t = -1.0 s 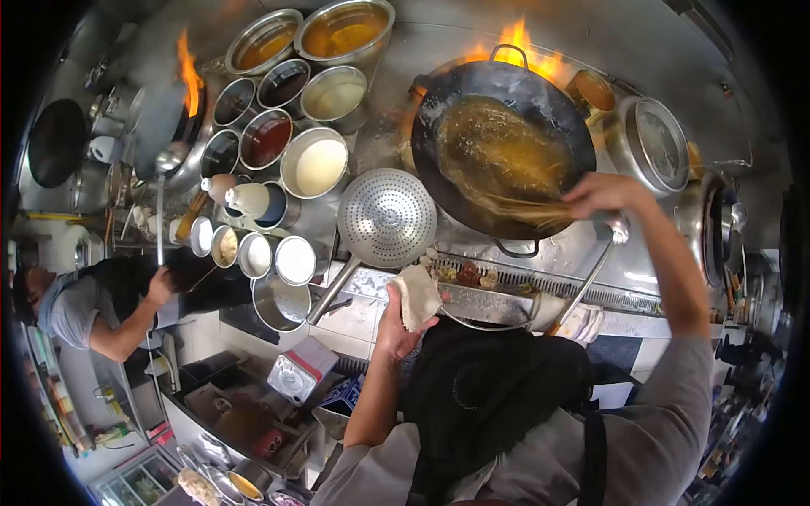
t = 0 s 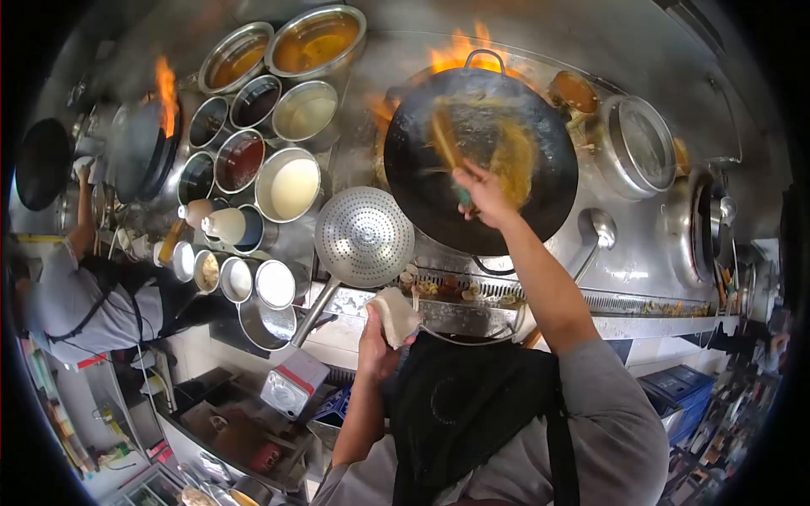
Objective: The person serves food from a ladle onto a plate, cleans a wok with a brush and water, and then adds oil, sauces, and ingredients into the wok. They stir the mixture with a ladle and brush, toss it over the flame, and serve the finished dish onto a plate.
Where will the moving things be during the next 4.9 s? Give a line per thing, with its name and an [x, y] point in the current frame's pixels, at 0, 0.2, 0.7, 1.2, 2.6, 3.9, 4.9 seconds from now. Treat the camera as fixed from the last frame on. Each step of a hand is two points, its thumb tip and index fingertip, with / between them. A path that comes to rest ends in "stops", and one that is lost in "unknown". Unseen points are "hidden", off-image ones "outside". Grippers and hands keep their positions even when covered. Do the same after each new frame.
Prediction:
black wok: [481, 162] [481, 162] [481, 162] [481, 162] [481, 162] [490, 176] [563, 150]
bamboo wok brush: [452, 154] [490, 220] [519, 217] [502, 146] [508, 213] [621, 344] [546, 253]
folded white cloth: [395, 316] [386, 318] [378, 324] [392, 322] [408, 323] [481, 281] [506, 268]
left hand: [368, 302]/[394, 293] [356, 303]/[386, 295] [352, 309]/[380, 299] [366, 306]/[388, 296] [380, 309]/[406, 298] [494, 265]/[493, 260] [513, 276]/[501, 245]
right hand: [461, 171]/[468, 161] [515, 230]/[508, 210] [536, 223]/[534, 201] [506, 175]/[510, 149] [531, 234]/[531, 210] [608, 374]/[625, 359] [563, 286]/[581, 252]

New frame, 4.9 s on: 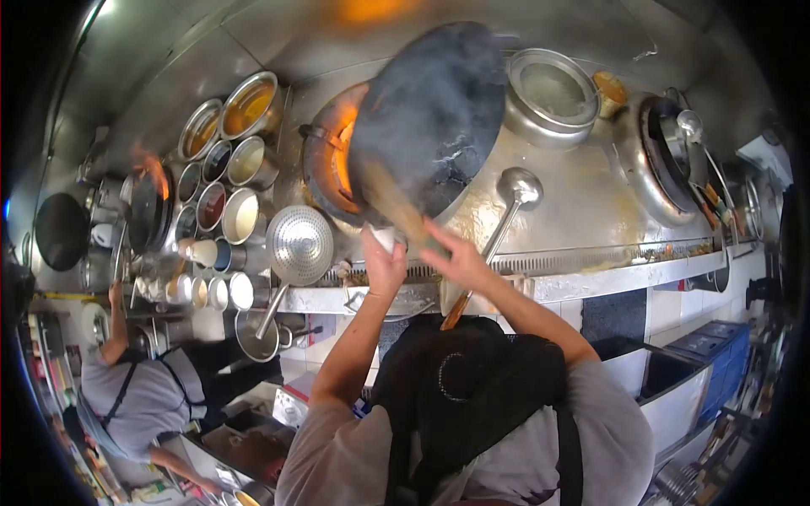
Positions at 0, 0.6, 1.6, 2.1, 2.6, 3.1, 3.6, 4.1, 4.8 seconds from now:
black wok: [428, 124] [371, 157] [372, 156] [367, 159] [362, 159] [364, 159] stops
bamboo wok brush: [402, 213] [684, 111] [546, 33] [330, 193] [420, 72] [434, 165] [358, 219] [457, 250] [460, 260]
folded white cloth: [383, 238] [371, 241] [370, 233] [378, 243] [374, 244] [375, 245] [373, 246] [331, 292] [335, 298]
long steel ladle with wooden grip: [494, 243] [494, 243] [494, 243] [494, 243] [494, 243] [494, 243] [494, 243] [494, 243] [531, 255]
left hand: [394, 243]/[372, 219] [367, 228]/[371, 227] [369, 226]/[362, 223] [368, 233]/[362, 230] [363, 232]/[360, 228] [361, 228]/[362, 230] [359, 228]/[366, 231] [324, 284]/[323, 276] [338, 348]/[323, 346]
right hand: [438, 240]/[443, 203] [641, 170]/[686, 148] [543, 71]/[560, 46] [349, 198]/[341, 171] [437, 99]/[444, 77] [445, 167]/[441, 150] [380, 193]/[374, 176] [451, 255]/[475, 243] [523, 266]/[537, 245]

